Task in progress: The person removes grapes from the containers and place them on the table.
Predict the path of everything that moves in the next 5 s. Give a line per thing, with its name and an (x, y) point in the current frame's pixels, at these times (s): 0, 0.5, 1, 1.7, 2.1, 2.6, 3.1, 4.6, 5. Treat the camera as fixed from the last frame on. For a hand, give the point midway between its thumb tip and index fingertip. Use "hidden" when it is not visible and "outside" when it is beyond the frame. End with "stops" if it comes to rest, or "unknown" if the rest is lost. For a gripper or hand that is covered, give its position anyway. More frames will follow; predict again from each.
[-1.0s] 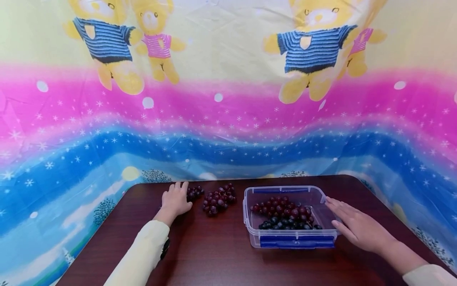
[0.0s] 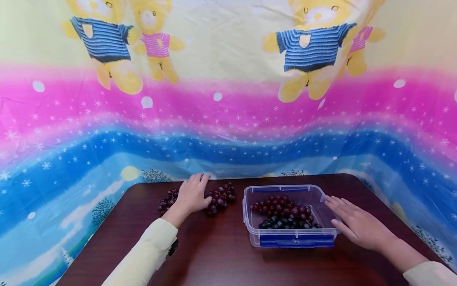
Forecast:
left hand: (213, 187) (237, 185) (258, 188) (280, 200) (286, 207) (287, 208) (287, 207) (283, 209) (284, 209)

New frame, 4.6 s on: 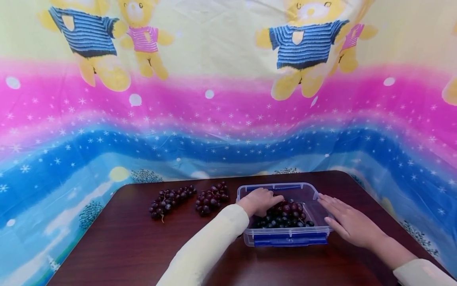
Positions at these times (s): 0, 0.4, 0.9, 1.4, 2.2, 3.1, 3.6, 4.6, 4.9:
large red grape bunch: (279, 209) (279, 209) (280, 209) (279, 208) (278, 201) (276, 192) (275, 190) (260, 180) (254, 177)
left hand: (276, 208) (277, 207) (278, 207) (281, 203) (282, 202) (281, 186) (279, 184) (263, 175) (256, 172)

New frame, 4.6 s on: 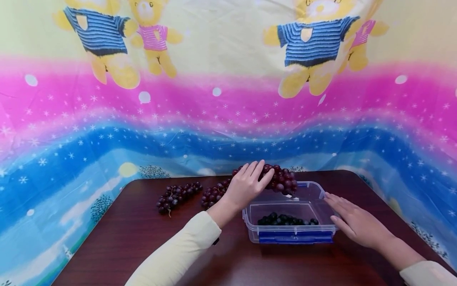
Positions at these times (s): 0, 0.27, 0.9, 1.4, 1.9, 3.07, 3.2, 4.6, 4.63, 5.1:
large red grape bunch: (266, 177) (260, 175) (238, 170) (221, 172) (205, 178) (196, 200) (197, 202) (200, 230) (200, 230) (199, 234)
left hand: (269, 172) (262, 170) (237, 165) (218, 167) (202, 174) (194, 199) (195, 202) (203, 223) (203, 223) (200, 229)

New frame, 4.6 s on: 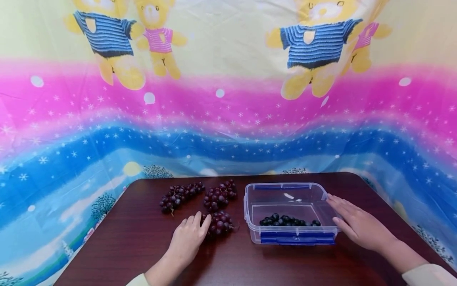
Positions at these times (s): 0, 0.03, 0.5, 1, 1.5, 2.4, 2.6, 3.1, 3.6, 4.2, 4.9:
left hand: (205, 222) (205, 223) (202, 228) (202, 230) (206, 234) (217, 228) (222, 222) (243, 212) (268, 203) (287, 210) (292, 221)

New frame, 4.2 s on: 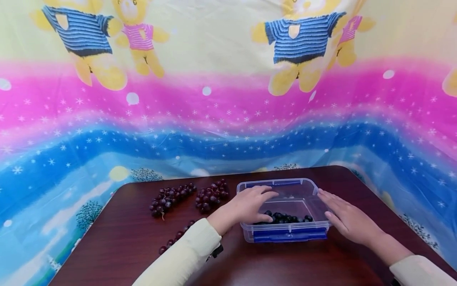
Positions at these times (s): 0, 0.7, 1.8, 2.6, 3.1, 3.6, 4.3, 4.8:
left hand: (279, 208) (284, 218) (292, 221) (296, 221) (297, 221) (297, 221) (298, 219) (297, 212)

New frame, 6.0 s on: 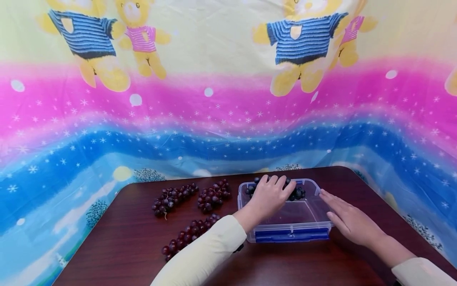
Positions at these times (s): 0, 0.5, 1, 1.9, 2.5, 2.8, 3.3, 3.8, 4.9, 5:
black grape bunch: (276, 190) (272, 184) (269, 179) (249, 166) (225, 166) (212, 165) (192, 171) (177, 181) (149, 207) (148, 209)
left hand: (293, 187) (293, 180) (291, 176) (264, 162) (238, 160) (226, 160) (204, 167) (190, 175) (165, 200) (164, 202)

